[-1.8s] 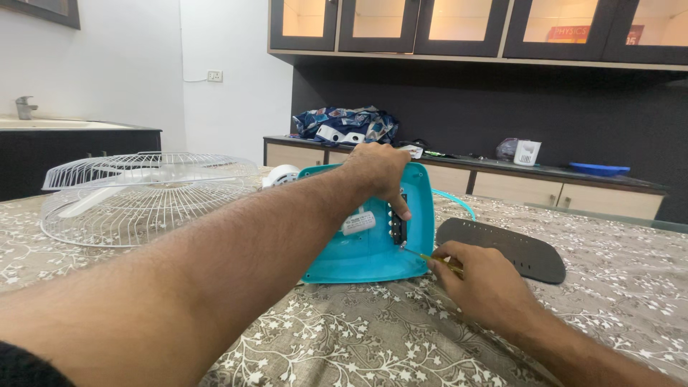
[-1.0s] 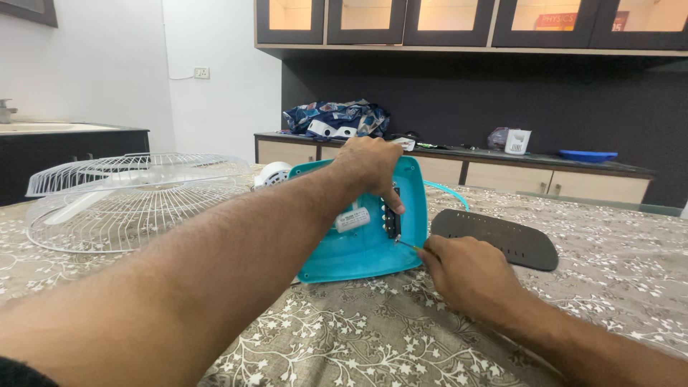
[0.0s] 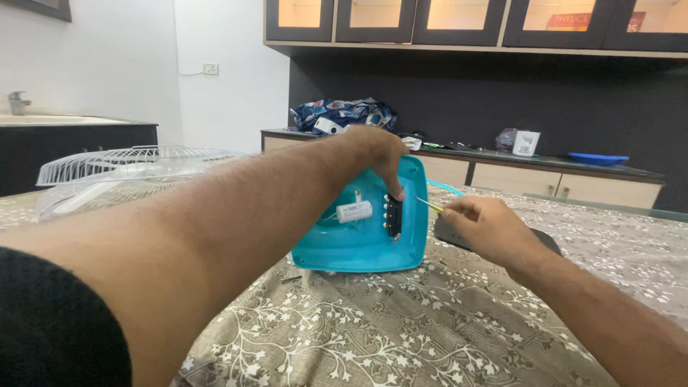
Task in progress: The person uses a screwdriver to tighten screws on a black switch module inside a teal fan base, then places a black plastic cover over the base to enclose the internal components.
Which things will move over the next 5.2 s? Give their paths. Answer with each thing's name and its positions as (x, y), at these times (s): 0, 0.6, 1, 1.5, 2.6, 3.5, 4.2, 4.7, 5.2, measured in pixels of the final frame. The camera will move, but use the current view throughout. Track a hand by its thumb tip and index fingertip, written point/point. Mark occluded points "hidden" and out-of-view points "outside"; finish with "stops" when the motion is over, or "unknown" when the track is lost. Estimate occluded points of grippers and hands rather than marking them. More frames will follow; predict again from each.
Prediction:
yellow-handled screwdriver: (437, 209) (432, 189) (430, 187) (417, 186) (542, 216) hidden hidden (563, 236) (553, 200)
black plastic base cover: (537, 240) (537, 240) (537, 240) (537, 240) (537, 240) (537, 240) (497, 243) (520, 230) (478, 176)
teal fan base: (360, 218) (363, 216) (362, 214) (364, 218) (362, 211) (361, 212) (357, 203) stops
left hand: (399, 205)/(394, 169) (398, 201)/(377, 162) (398, 201)/(380, 161) (396, 204)/(381, 160) (391, 181)/(363, 159) (387, 165)/(362, 142) (503, 220)/(490, 206) (504, 237)/(471, 232) (451, 169)/(424, 155)
right hand: (444, 214)/(443, 217) (428, 194)/(427, 183) (429, 194)/(427, 183) (422, 192)/(425, 191) (523, 231)/(543, 237) (552, 244)/(563, 250) (523, 247)/(553, 256) (531, 249)/(557, 257) (539, 202)/(542, 203)

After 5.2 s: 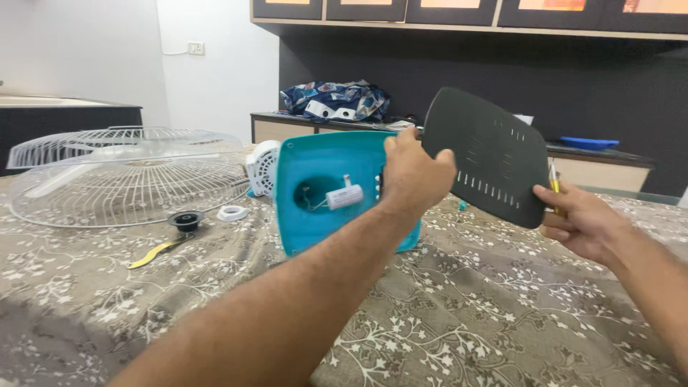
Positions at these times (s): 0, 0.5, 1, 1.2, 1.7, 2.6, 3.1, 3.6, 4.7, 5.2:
yellow-handled screwdriver: (555, 185) (445, 192) (433, 196) (437, 192) (432, 203) (433, 198) (438, 201) (437, 206) (432, 206) (428, 204)
black plastic base cover: (486, 157) (363, 193) (346, 200) (348, 195) (356, 198) (361, 193) stops
teal fan base: (344, 193) (344, 193) (344, 193) (344, 193) (344, 193) (287, 167) (287, 173) (286, 180) hidden hidden
left hand: (450, 152)/(423, 137) (309, 205)/(285, 210) (286, 194)/(259, 158) (284, 187)/(261, 145) (319, 216)/(272, 146) (332, 205)/(291, 178) (333, 205)/(287, 174) (331, 197)/(283, 158) (311, 178)/(293, 178) (309, 174)/(293, 181)
right hand: (540, 187)/(543, 188) (424, 199)/(431, 211) (412, 199)/(425, 186) (417, 191)/(431, 183) (416, 200)/(424, 197) (421, 198)/(413, 196) (423, 191)/(427, 222) (421, 209)/(426, 226) (411, 212)/(413, 221) (416, 201)/(425, 233)

